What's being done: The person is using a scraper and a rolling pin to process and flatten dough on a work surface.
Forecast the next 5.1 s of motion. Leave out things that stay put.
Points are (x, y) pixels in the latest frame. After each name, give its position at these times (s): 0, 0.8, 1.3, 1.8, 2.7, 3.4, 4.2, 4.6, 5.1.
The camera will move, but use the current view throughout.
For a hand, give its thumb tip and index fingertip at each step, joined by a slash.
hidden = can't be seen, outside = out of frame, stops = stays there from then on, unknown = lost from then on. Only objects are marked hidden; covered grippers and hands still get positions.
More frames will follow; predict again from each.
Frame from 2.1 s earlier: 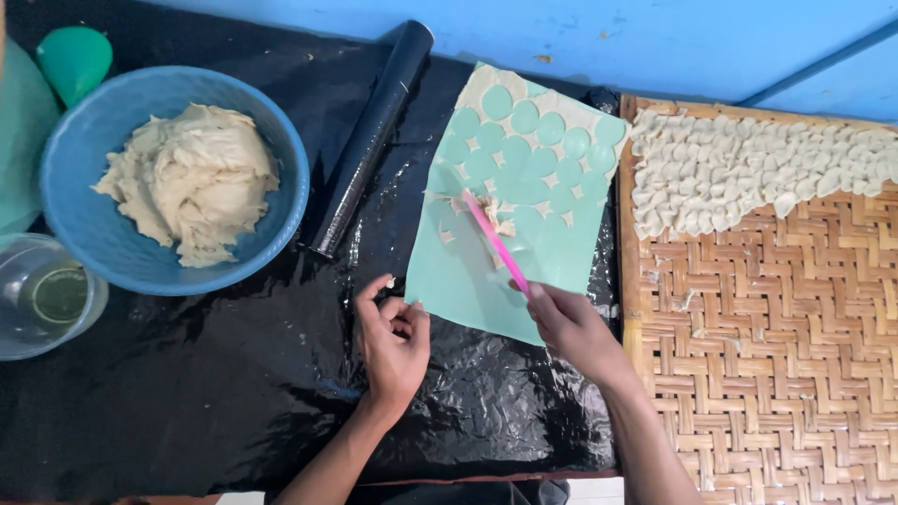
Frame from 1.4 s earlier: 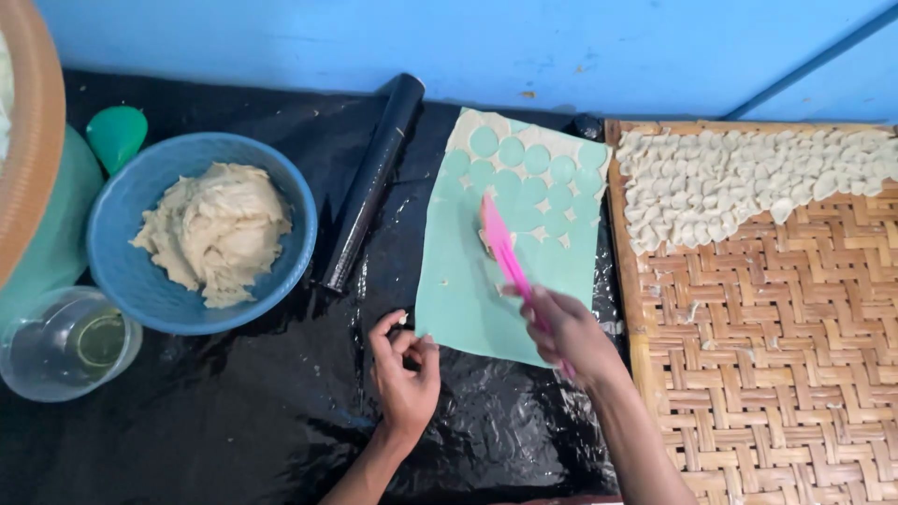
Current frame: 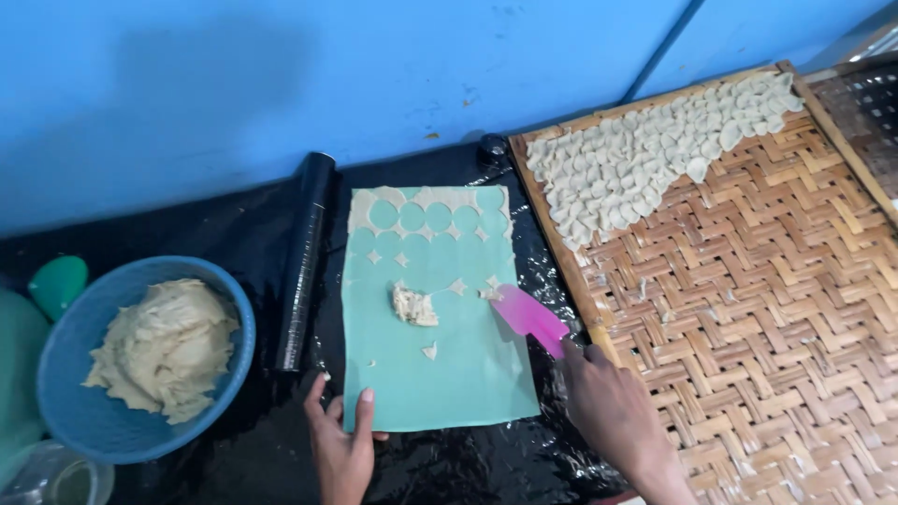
pink plastic scraper: (553, 334) (516, 284) (481, 260) (496, 293) (487, 259) (442, 298) (566, 311) (548, 333) (494, 392)
light green plastic mat: (435, 306) (425, 318) (417, 315) (418, 316) (441, 344) (451, 339) (466, 331) (463, 329) (463, 324)
small piece of dough: (414, 306) (414, 306) (414, 306) (414, 306) (414, 306) (420, 336) (451, 320) stops
left hand: (368, 391)/(322, 378) (381, 409)/(317, 386) (378, 404)/(311, 389) (381, 408)/(317, 386) (398, 437)/(344, 376) (399, 429)/(341, 367) (405, 411)/(331, 369) (413, 414)/(326, 372) (414, 369)/(408, 331)
right hand: (563, 363)/(567, 341) (543, 321)/(528, 284) (498, 277)/(488, 255) (530, 317)/(518, 291) (516, 271)/(496, 254) (470, 304)/(449, 292) (596, 350)/(581, 322) (577, 381)/(565, 346) (533, 433)/(516, 389)

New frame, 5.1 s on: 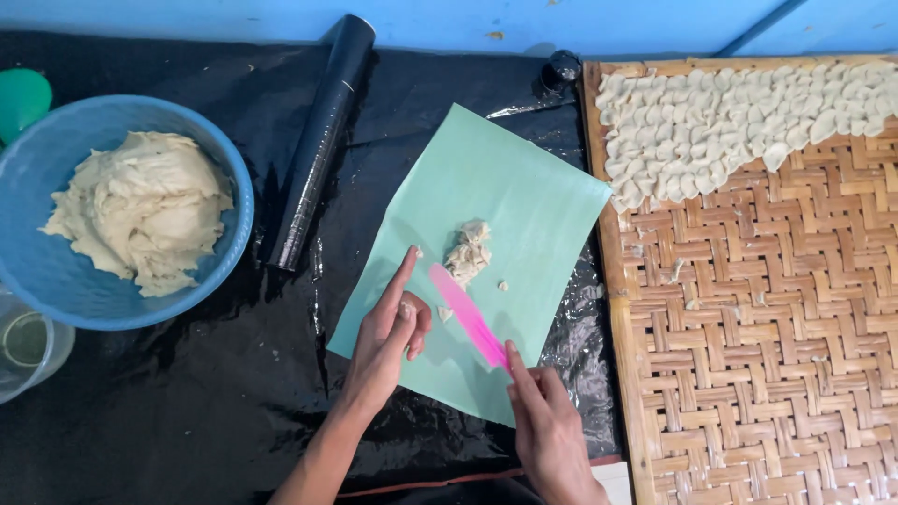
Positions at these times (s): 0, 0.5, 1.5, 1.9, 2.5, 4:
pink plastic scraper: (485, 339) (465, 343) (526, 305) (518, 281) (548, 341) (539, 324)
left hand: (412, 299)/(412, 251) (425, 315)/(413, 255) (401, 316)/(399, 273) (409, 328)/(393, 284) (397, 328)/(378, 285) (366, 333)/(351, 343)
right hand: (512, 391)/(510, 345) (497, 399)/(491, 352) (535, 361)/(529, 334) (532, 328)/(532, 301) (581, 390)/(575, 354) (585, 358)/(579, 359)

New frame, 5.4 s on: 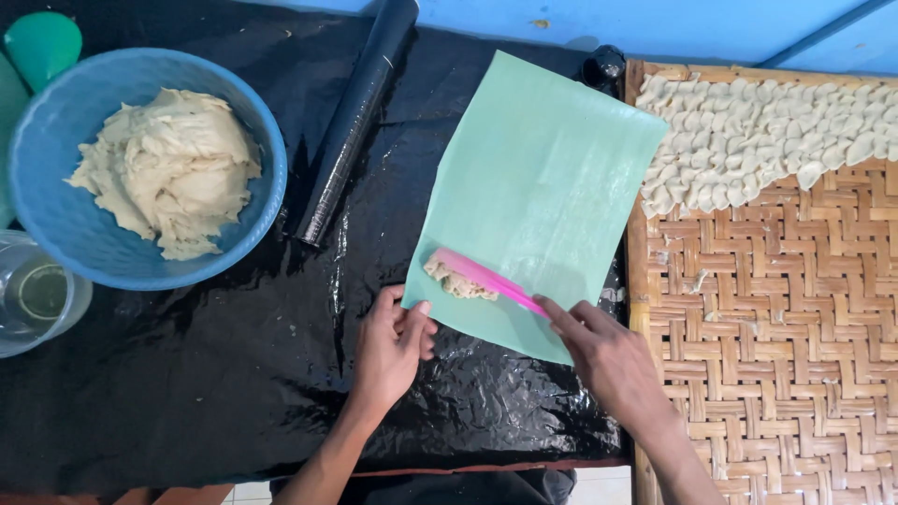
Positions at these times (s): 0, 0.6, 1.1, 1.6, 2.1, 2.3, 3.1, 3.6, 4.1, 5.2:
pink plastic scraper: (505, 288) (532, 302) (512, 320) (601, 289) (574, 218) (546, 217) (650, 252) stops
light green plastic mat: (530, 206) (537, 206) (537, 206) (537, 206) (532, 218) (504, 221) (480, 211) stops
black rolling pin: (356, 115) (356, 115) (356, 115) (356, 115) (347, 128) (374, 133) (453, 286) (438, 296) (454, 235) (449, 345)
small piece of dough: (460, 279) (463, 272) (462, 276) (469, 305) (469, 305) (469, 305) (469, 305) (432, 292) (439, 272) (431, 307)
left hand: (424, 306)/(422, 300) (441, 285)/(442, 275) (448, 277)/(445, 273) (386, 248)/(372, 266) (349, 195)/(313, 129) (368, 218)/(311, 159) (389, 305)/(395, 261) (411, 319)/(398, 261) (425, 216)/(398, 160) (397, 368)/(393, 324)
right hand: (558, 333)/(541, 293) (579, 355)/(573, 329) (557, 369)/(549, 339) (615, 333)/(620, 301) (576, 278)/(606, 251) (559, 276)/(583, 245) (581, 315)/(605, 272) (508, 309)/(520, 261) (533, 188)/(558, 158) (515, 366)/(524, 319)

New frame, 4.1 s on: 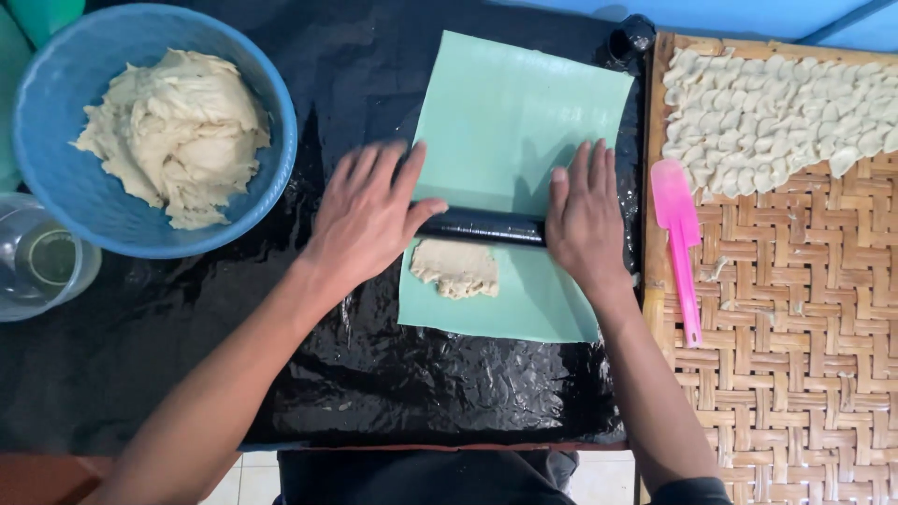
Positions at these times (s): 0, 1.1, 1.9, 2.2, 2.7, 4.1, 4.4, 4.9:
black rolling pin: (470, 224) (459, 335) (460, 279) (464, 281) (458, 277) (465, 244) (468, 215) (473, 195)
small piece of dough: (455, 264) (445, 298) (449, 253) (454, 271) (445, 263) (448, 253) (443, 247) (450, 270)
left hand: (442, 204)/(417, 145) (406, 355)/(404, 311) (434, 276)/(411, 218) (438, 273)/(409, 203) (431, 286)/(408, 229) (427, 225)/(406, 175) (441, 152)/(419, 98) (421, 218)/(428, 163)
right hand: (553, 180)/(581, 150) (524, 360)/(537, 314) (519, 268)/(524, 221) (526, 263)/(543, 214) (513, 270)/(536, 223) (508, 233)/(529, 185) (521, 152)/(538, 111) (573, 83)/(581, 51)

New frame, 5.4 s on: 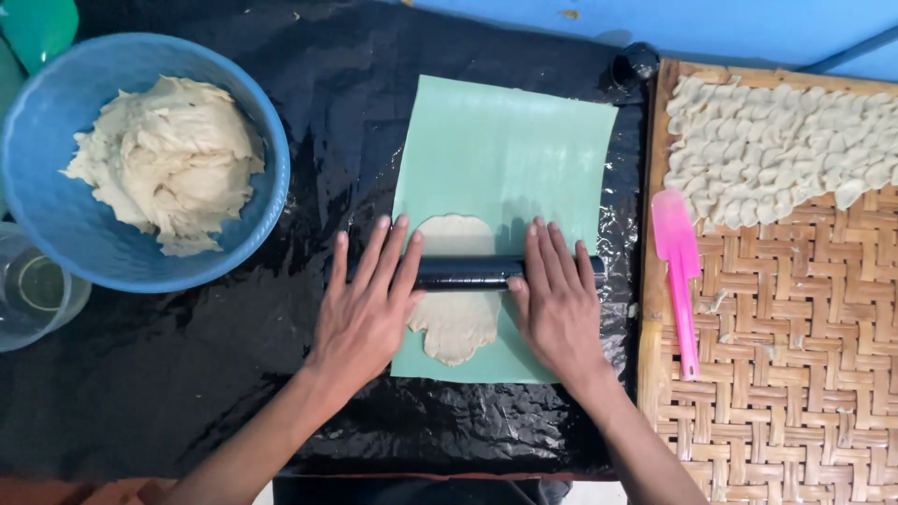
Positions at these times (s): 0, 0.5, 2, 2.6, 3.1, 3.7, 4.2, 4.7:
black rolling pin: (466, 274) (470, 191) (459, 296) (460, 333) (459, 293) (455, 362) (448, 336) (458, 284)
small piece of dough: (455, 292) (450, 269) (447, 273) (448, 267) (446, 262) (442, 300) (437, 294) (443, 287)
left hand: (422, 296)/(415, 235) (442, 115)/(407, 48) (420, 329)/(401, 273) (408, 357)/(408, 312) (426, 257)/(398, 198) (419, 387)/(395, 324) (422, 350)/(397, 290) (427, 245)/(388, 181)
right hand: (514, 277)/(534, 227) (524, 113)/(535, 69) (521, 345)/(530, 293) (517, 349)/(527, 304) (519, 259)/(526, 212) (511, 380)/(536, 330) (506, 328)/(524, 273) (513, 225)/(531, 174)

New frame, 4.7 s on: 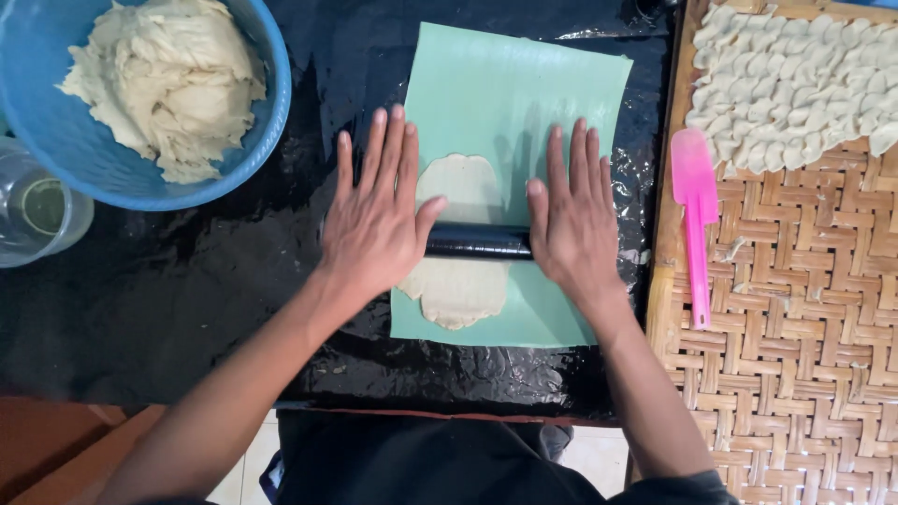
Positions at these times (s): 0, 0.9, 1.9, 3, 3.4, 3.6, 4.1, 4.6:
black rolling pin: (471, 241) (472, 261) (463, 291) (463, 252) (463, 277) (465, 271) (483, 193) (477, 241)
small piece of dough: (456, 244) (465, 251) (462, 224) (455, 231) (454, 229) (454, 240) (460, 238) (463, 239)
left hand: (442, 199)/(404, 127) (449, 238)/(425, 171) (423, 326)/(412, 265) (442, 244)/(415, 173) (400, 304)/(410, 253) (404, 292)/(419, 253) (466, 140)/(451, 70) (434, 268)/(424, 211)
right hand: (534, 182)/(558, 128) (526, 217)/(549, 164) (512, 330)/(547, 282) (518, 249)/(542, 196) (507, 306)/(541, 255) (506, 299)/(545, 244) (533, 153)/(562, 96) (516, 256)/(557, 198)

